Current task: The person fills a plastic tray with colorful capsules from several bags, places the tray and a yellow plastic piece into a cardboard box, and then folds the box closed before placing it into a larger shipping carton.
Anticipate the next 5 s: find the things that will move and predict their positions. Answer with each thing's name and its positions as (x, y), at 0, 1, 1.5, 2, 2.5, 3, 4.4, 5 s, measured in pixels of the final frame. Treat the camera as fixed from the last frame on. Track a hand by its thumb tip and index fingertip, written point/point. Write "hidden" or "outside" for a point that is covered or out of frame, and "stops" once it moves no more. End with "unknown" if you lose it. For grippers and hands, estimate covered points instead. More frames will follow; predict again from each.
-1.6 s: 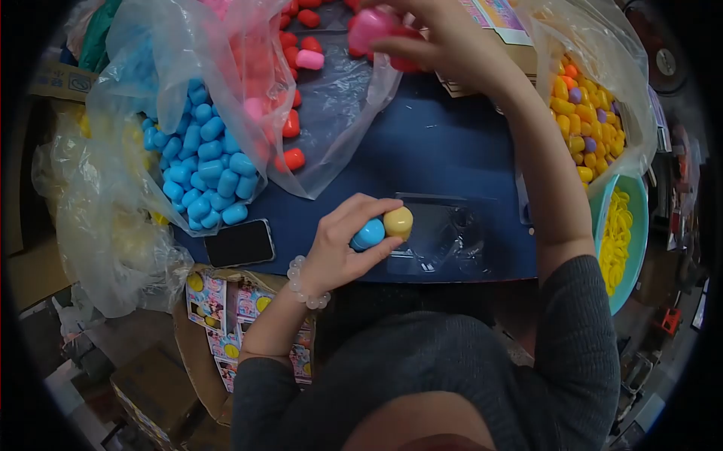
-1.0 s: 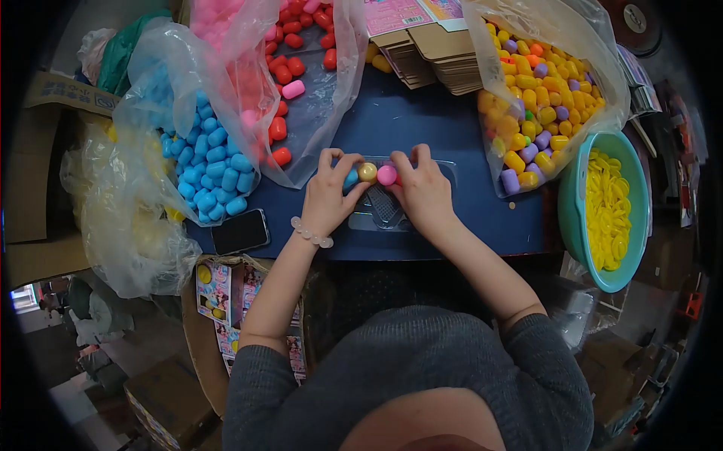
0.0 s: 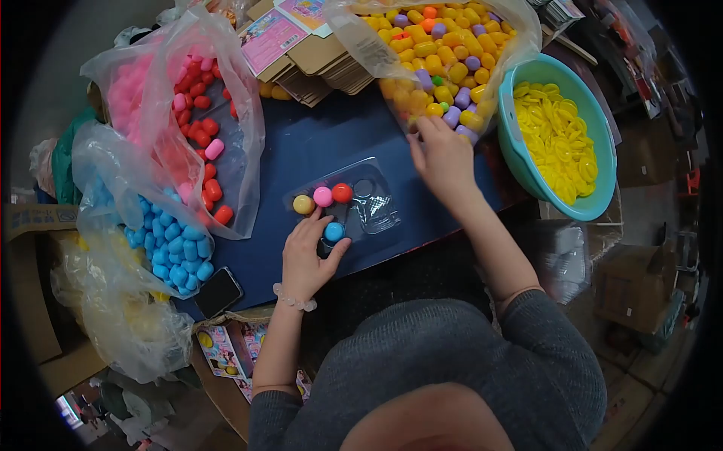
golden yellow capsule: hidden (408, 144) (267, 247) (296, 223) (301, 226) stops
orange capsule: hidden hidden (422, 18) (315, 220) stops
purple capsule: hidden (438, 24) (414, 64) (379, 126) (336, 207) stops
yellow plastic cylinder: hidden hidden hidden hidden (160, 296) (194, 308) (361, 185) (361, 185)
pink printed toy box: (285, 32) (285, 32) (285, 32) (285, 32) (285, 32) (285, 32) outside (470, 265)
left hand: (346, 242)/(329, 218) (413, 150)/(411, 131) (268, 254)/(255, 242) (301, 228)/(288, 218) (159, 291)/(155, 290) (167, 324)/(162, 310) outside (459, 222)/(452, 203)
right hand: (409, 141)/(416, 133) (429, 10)/(428, 5) (420, 22)/(418, 13) (320, 224)/(304, 211) (380, 206)/(374, 203) (317, 290)/(297, 254) (398, 97)/outside (502, 224)/(496, 210)

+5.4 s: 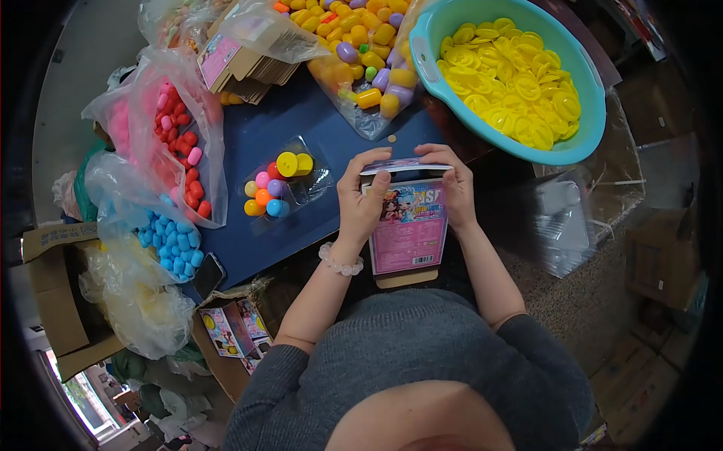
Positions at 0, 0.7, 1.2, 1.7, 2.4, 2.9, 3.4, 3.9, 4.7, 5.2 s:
blue capsule: (276, 207) (276, 207) (276, 207) (276, 206) (318, 218) hidden hidden hidden hidden hidden
pale yellow capsule: (252, 188) (252, 188) (252, 188) (252, 188) hidden hidden (262, 229) hidden hidden hidden
pink capsule: (263, 179) (263, 179) (263, 179) (263, 179) (302, 190) hidden hidden hidden hidden hidden
red capsule: (275, 170) (275, 170) (275, 170) (274, 171) (312, 184) hidden hidden hidden hidden hidden
purple capsule: (277, 187) (277, 187) (277, 187) (277, 188) (315, 201) hidden hidden hidden hidden hidden
clear plastic tray: (288, 180) (288, 180) (288, 180) (282, 184) (327, 196) (350, 188) hidden hidden hidden hidden
yellow plastic cylinder: (293, 165) (293, 165) (293, 165) (299, 173) (312, 188) (323, 186) (272, 199) (272, 199) (272, 199) hidden
pink printed toy box: (407, 223) (338, 215) (206, 301) (202, 277) (260, 237) (276, 228) (299, 223) (289, 214) (286, 207) (283, 206)
left hand: (389, 174)/(385, 150) (254, 193)/(261, 208) (268, 333)/(227, 289) (228, 252)/(204, 231) (310, 229)/(272, 192) (336, 223)/(294, 181) (313, 252)/(304, 211) (304, 255)/(291, 206) (304, 248)/(284, 201) (278, 233)/(268, 186)
right hand: (433, 172)/(425, 159) (408, 276)/(399, 196) (267, 306)/(247, 302) (307, 208)/(258, 179) (334, 220)/(299, 172) (331, 179)/(341, 164) (341, 158)/(329, 170) (355, 170)/(351, 163) (455, 48)/(457, 41) (283, 160)/(288, 156)

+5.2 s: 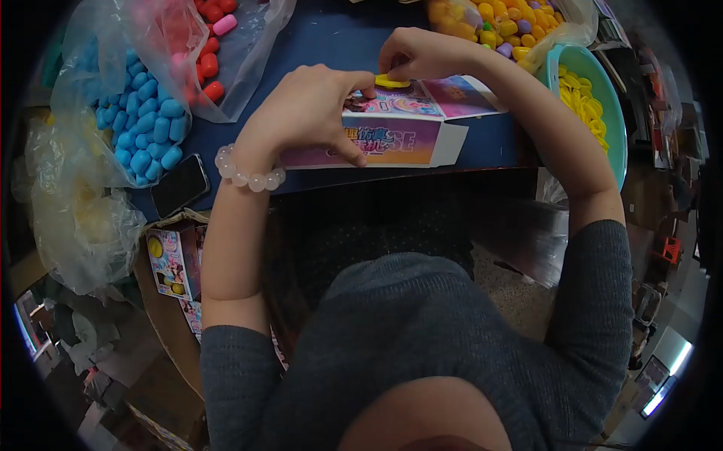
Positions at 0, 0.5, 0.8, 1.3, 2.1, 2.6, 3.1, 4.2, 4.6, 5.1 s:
pink printed toy box: (367, 126) (370, 134) (365, 161) (367, 160) (368, 106) (363, 103) (394, 117) (207, 251) stops
yellow plastic disc knob: (392, 81) (395, 102) (393, 145) (388, 134) hidden hidden hidden (189, 236) stops
left hand: (358, 157)/(366, 95) (363, 177)/(374, 116) (384, 132)/(378, 85) (397, 148)/(386, 116) (329, 107)/(330, 71) (348, 154)/(332, 79) (403, 218)/(363, 128) (206, 279)/(213, 274) (178, 284)/(191, 277) (178, 274)/(201, 269)
right hand: (385, 76)/(386, 75) (402, 101)/(394, 90) (407, 150)/(395, 128) (399, 141)/(396, 115) (423, 69)/(414, 43) (415, 109)/(392, 53) (429, 136)/(383, 111) (276, 254)/(242, 250) (290, 265)/(263, 260) (289, 276)/(269, 269)

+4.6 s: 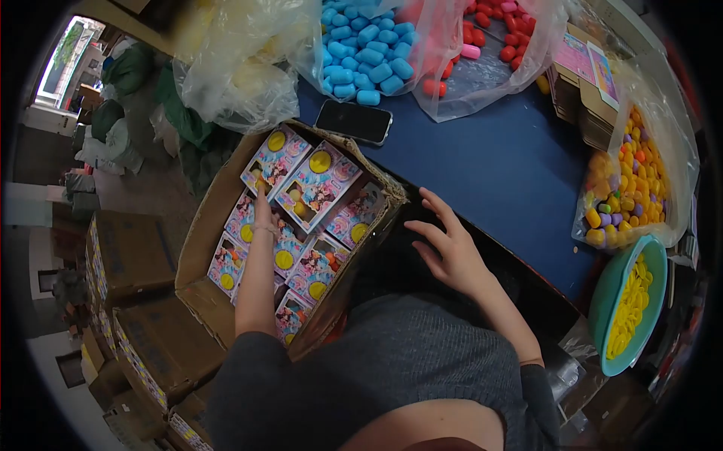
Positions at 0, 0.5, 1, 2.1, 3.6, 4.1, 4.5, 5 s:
clear plastic tray: hidden hidden (555, 384) (597, 334) (542, 172) stops
pale yellow capsule: hidden hidden hidden hidden hidden (406, 100) (486, 172) (514, 171)
left hand: (259, 184)/(269, 189) (268, 177)/(285, 191) (444, 186)/(438, 183) (553, 211)/(565, 207) (347, 1)/outside (420, 109)/(418, 83) (491, 175)/(498, 154) (517, 178)/(526, 156)
right hand: (419, 247)/(409, 226) (407, 254)/(402, 236) (559, 379)/(562, 385) (591, 358)/(588, 357) (521, 18)/(520, 16) (489, 9)/(491, 9) (484, 15)/(483, 13) (546, 48)/(532, 26)

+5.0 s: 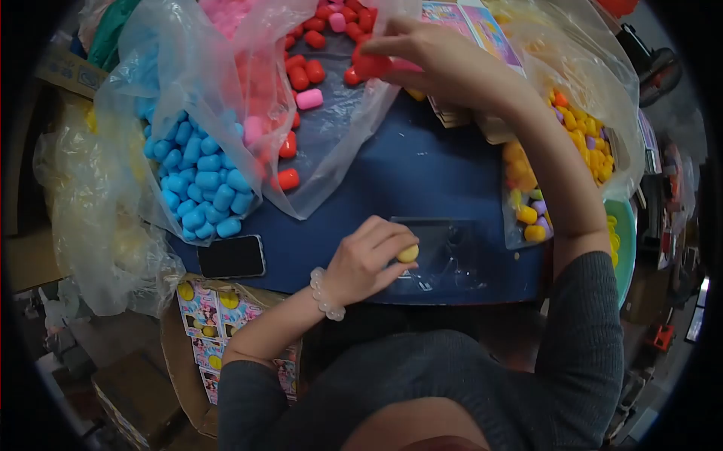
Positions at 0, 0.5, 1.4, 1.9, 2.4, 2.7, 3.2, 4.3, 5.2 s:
clear plastic tray: (438, 255) (438, 255) (438, 255) (438, 255) (438, 255) (438, 255) (438, 255) (443, 205) (435, 209)
pale yellow capsule: (407, 251) (404, 205) stops
red capsule: (372, 63) (422, 209) (427, 198) stops
pink capsule: (404, 68) (424, 121) (444, 194) (444, 195) (444, 195) (444, 195) (444, 195) (461, 201) (446, 194)
golden yellow capsule: hidden hidden hidden hidden hidden (463, 241) (394, 223) (401, 224) (401, 224)
purple capsule: hidden hidden hidden (536, 159) hidden hidden hidden (442, 214) (442, 214)
left hand: (411, 267)/(412, 242) (405, 230)/(412, 202) (450, 248)/(441, 218) (559, 181)/(564, 173) (554, 166)/(564, 154) (469, 253)/(485, 223) (401, 236)/(392, 216) (225, 270)/(219, 259) (129, 193)/(123, 190)
right hand: (394, 71)/(361, 48) (435, 221)/(435, 202) (445, 208)/(459, 188) (540, 167)/(544, 155) (581, 115)/(583, 119) (553, 86)/(557, 86) (568, 103)/(570, 97) (470, 203)/(466, 190) (451, 180)/(463, 184)

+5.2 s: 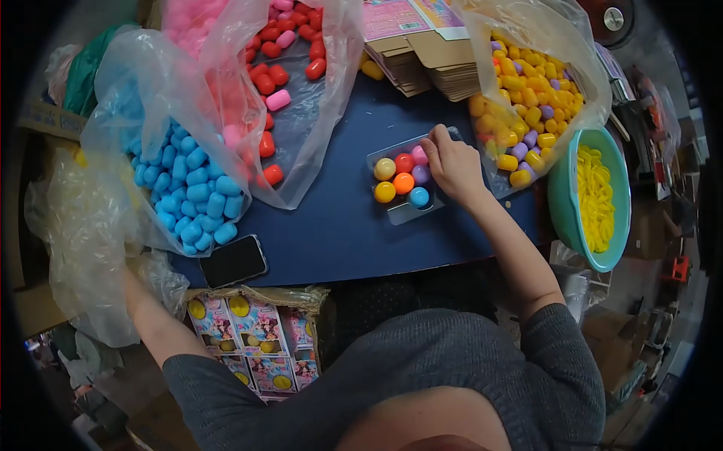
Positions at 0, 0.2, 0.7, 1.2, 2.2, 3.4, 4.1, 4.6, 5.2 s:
yellow plastic cylinder: hidden hidden (142, 243) (274, 257) (440, 151) stops
pink printed toy box: (409, 17) (409, 17) (409, 17) (409, 17) (388, 15) (488, 281) (483, 278) (459, 259) (271, 321)
left hand: (126, 230)/(120, 229) (122, 234)/(114, 233) (140, 252)/(130, 248) (261, 293)/(264, 252) outside (493, 239)/(487, 216) (495, 248)/(491, 244) (444, 257)/(431, 275) (380, 359)/(360, 331)
right hand: (421, 140)/(435, 142) (443, 142)/(450, 144) (464, 167)/(462, 168) (389, 306)/(376, 259) (487, 179)/(490, 145) (536, 239)/(528, 228) (527, 246)/(517, 240) (502, 325)/(499, 252) (367, 338)/(350, 335)

